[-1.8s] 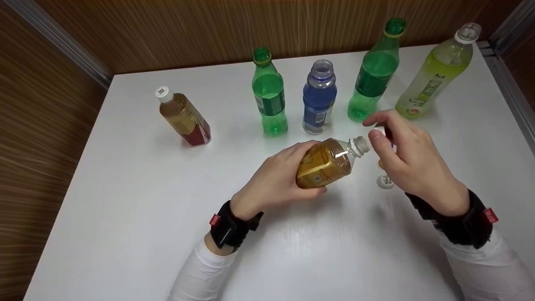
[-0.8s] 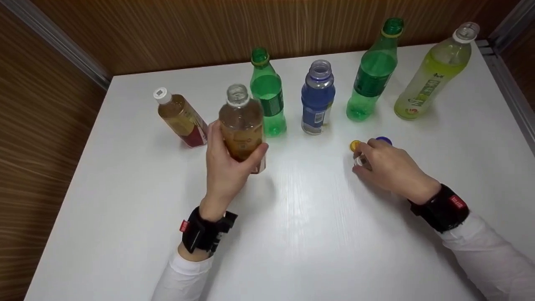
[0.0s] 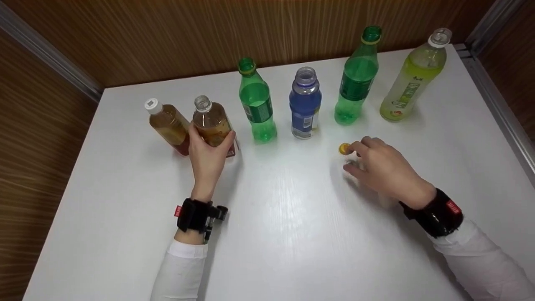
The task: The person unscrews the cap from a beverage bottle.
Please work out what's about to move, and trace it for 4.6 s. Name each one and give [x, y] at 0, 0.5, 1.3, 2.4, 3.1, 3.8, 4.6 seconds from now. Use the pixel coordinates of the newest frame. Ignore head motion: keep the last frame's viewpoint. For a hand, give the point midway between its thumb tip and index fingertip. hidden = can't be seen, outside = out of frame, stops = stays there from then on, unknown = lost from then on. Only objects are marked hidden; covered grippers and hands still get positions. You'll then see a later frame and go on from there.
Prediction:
amber tea bottle with red and yellow label: [171, 129] [171, 129] [171, 129] [171, 129] [170, 132] [244, 168] [313, 172]
white bottle cap: [152, 105] [152, 105] [152, 105] [152, 105] [144, 106] [258, 146] hidden
left hand: [221, 122] [223, 118] [219, 116] [166, 120] [168, 119] [254, 157] [328, 165]
right hand: [351, 160] [349, 160] [351, 158] [352, 158] [353, 158] [344, 149] [345, 142]

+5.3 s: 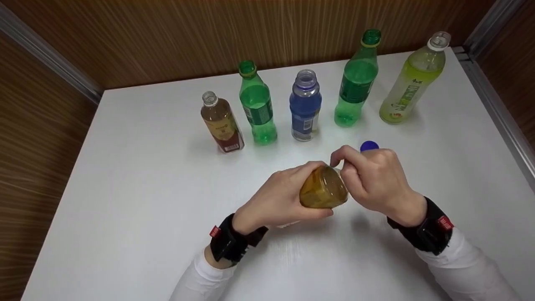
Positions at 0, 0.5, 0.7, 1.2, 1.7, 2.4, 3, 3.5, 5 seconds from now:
amber tea bottle with red and yellow label: [314, 191] [314, 203] [315, 194] [314, 188] [312, 210] [314, 186] [313, 185] [315, 189] [313, 191]
left hand: [334, 187] [334, 200] [333, 190] [330, 183] [333, 204] [329, 181] [329, 181] [331, 185] [332, 187]
right hand: [347, 160] [348, 179] [346, 165] [348, 156] [345, 175] [343, 156] [343, 152] [342, 157] [339, 163]

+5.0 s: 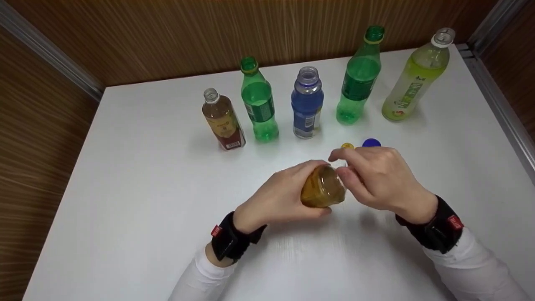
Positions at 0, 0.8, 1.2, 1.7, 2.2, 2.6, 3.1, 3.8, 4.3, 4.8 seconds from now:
left hand: [334, 185] [332, 180] [332, 180] [331, 176] [331, 175] [335, 183] [335, 181] [336, 187] [330, 174] [334, 184]

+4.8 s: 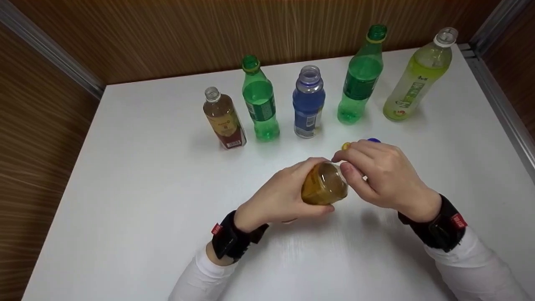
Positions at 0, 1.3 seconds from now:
amber tea bottle with red and yellow label: [315, 187] [314, 171]
left hand: [335, 183] [325, 167]
right hand: [343, 160] [365, 137]

